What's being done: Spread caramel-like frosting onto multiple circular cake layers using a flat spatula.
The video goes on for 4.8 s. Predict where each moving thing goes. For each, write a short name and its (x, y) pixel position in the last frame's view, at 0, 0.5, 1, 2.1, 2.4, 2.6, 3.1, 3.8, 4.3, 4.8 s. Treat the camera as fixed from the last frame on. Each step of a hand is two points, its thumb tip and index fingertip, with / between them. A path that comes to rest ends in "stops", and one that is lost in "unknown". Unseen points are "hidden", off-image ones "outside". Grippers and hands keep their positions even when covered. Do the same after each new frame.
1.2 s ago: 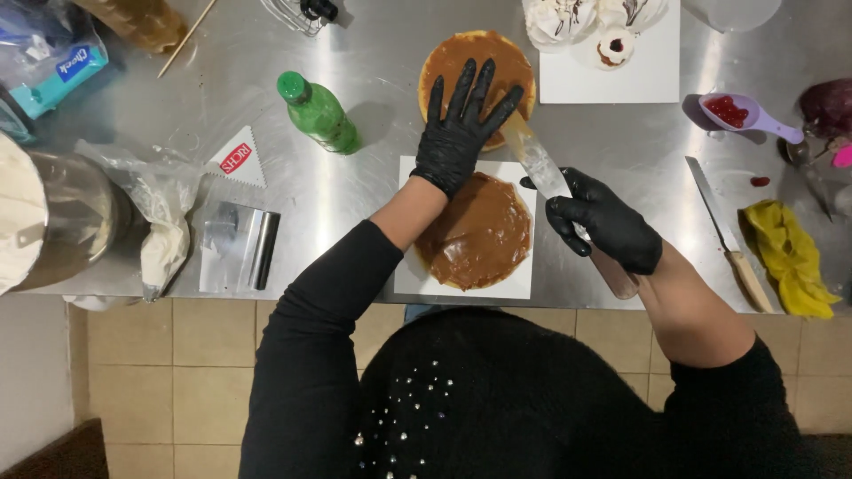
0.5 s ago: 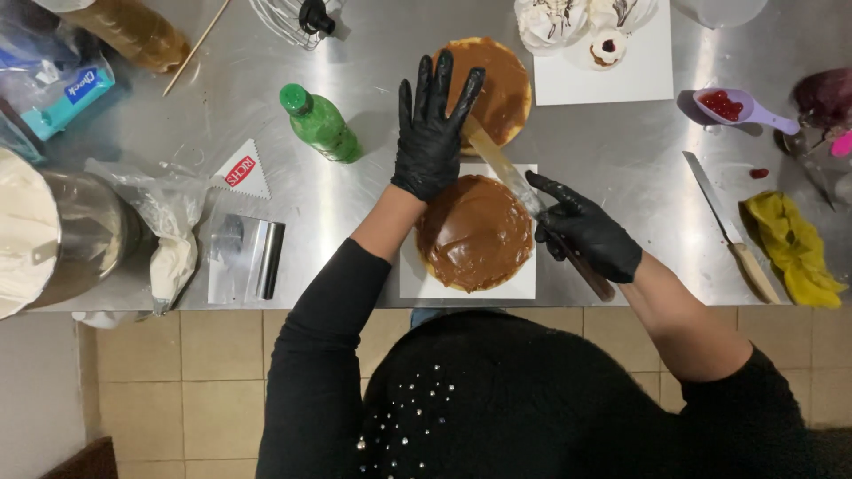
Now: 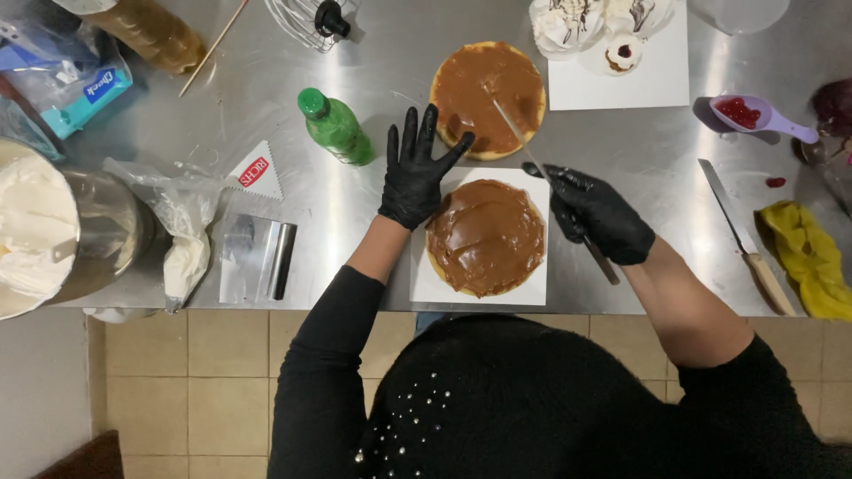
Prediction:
long metal icing spatula: (552, 188) (535, 104) (488, 129) (539, 109) (569, 107) (584, 148) (540, 227) (551, 292) (528, 298) (536, 176)
left hand: (436, 173)/(472, 132) (452, 159)/(416, 102) (455, 158)/(413, 100) (456, 161)/(408, 100) (454, 159)/(401, 96) (453, 161)/(401, 97) (451, 202)/(453, 146) (417, 203)/(464, 162) (422, 233)/(450, 209) (371, 277)/(371, 239)
right hand: (553, 187)/(529, 171) (548, 137)/(537, 102) (490, 153)/(475, 119) (544, 137)/(533, 101) (573, 126)/(561, 99) (592, 170)/(576, 145) (551, 234)/(531, 223) (564, 307)/(547, 281) (536, 306)/(505, 282) (539, 191)/(531, 162)

